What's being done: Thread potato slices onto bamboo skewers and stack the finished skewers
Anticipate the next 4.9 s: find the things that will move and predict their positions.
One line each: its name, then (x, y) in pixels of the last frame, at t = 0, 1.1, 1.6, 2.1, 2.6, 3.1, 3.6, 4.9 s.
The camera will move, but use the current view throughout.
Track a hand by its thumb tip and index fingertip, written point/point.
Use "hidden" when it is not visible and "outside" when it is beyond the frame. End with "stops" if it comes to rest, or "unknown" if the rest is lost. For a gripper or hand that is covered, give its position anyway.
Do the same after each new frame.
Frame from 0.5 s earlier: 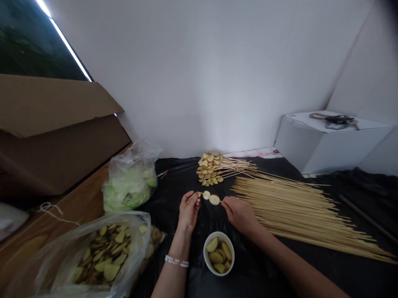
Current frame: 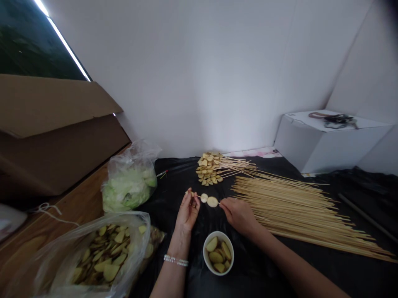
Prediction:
left hand: (192, 193)/(190, 190) (193, 194)/(193, 190) (196, 194)/(195, 191) (197, 194)/(197, 192) (198, 194)/(198, 192) (200, 195)/(200, 192) (197, 193)/(199, 192) (191, 190)/(199, 191)

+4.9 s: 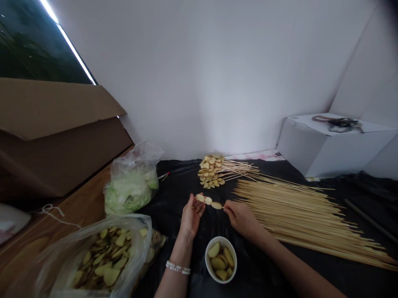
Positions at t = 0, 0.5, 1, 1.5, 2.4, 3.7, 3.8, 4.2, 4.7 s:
bamboo skewer with potato slices: (216, 205) (217, 201) (222, 183) (247, 155) (220, 157) (231, 158) (228, 156) (223, 156) (221, 156)
small potato slice: (200, 198) (200, 196) (206, 176) (238, 146) hidden hidden hidden hidden hidden
left hand: (193, 194)/(201, 194) (194, 193)/(204, 194) (203, 198)/(203, 194) (204, 201)/(205, 198) (204, 201)/(204, 199) (202, 196)/(203, 195) (202, 198)/(203, 197) (207, 200)/(207, 200) (206, 200)/(206, 200)
right hand: (227, 208)/(225, 214) (227, 206)/(224, 210) (238, 192)/(235, 193) (256, 164)/(256, 165) (226, 158)/(223, 157) (245, 157)/(246, 154) (240, 155)/(241, 152) (229, 157)/(231, 154) unknown

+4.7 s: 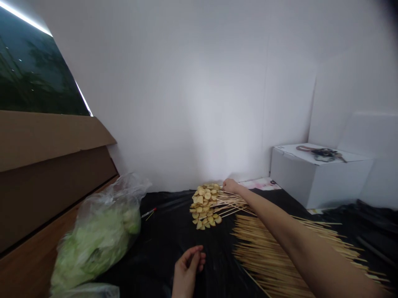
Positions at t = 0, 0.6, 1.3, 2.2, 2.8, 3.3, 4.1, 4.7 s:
left hand: (202, 250)/(202, 248) (203, 250)/(203, 248) (212, 253)/(210, 248) (210, 253)/(207, 249) (212, 261)/(210, 256) (212, 262)/(211, 257) (209, 262)/(211, 263) (169, 285)/(171, 265)

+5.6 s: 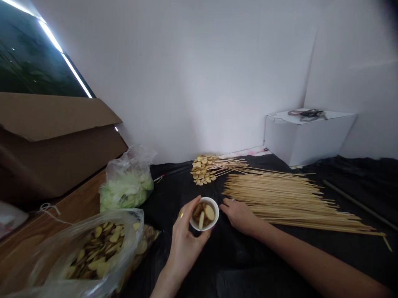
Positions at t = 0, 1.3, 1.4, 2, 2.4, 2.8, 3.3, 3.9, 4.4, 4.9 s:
bamboo skewer: hidden (220, 210) (219, 210) (219, 201) (220, 195) (220, 195) (223, 176) (213, 192) stops
round potato slice: hidden hidden (206, 208) (198, 184) (201, 189) stops
right hand: (228, 212)/(223, 213) (229, 212)/(224, 213) (229, 212)/(224, 213) (230, 207)/(222, 201) (232, 203)/(221, 193) (232, 203)/(222, 194) (236, 182)/(226, 175) (223, 198)/(215, 191) stops

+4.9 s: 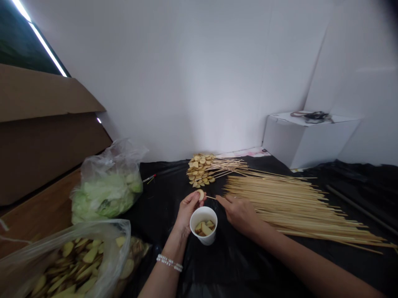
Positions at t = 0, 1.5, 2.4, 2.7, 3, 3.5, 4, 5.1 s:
right hand: (226, 207)/(216, 197) (227, 203)/(225, 207) stops

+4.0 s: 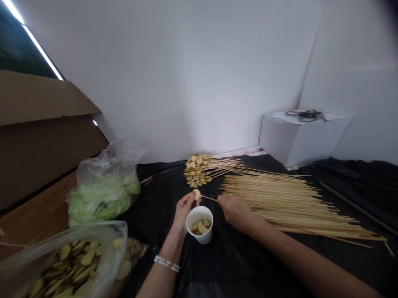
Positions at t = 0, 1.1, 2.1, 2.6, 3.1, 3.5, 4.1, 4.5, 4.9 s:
round potato slice: (197, 194) (198, 195) (195, 194) (197, 195) (199, 196) (199, 196) (204, 198) (199, 195) (200, 197)

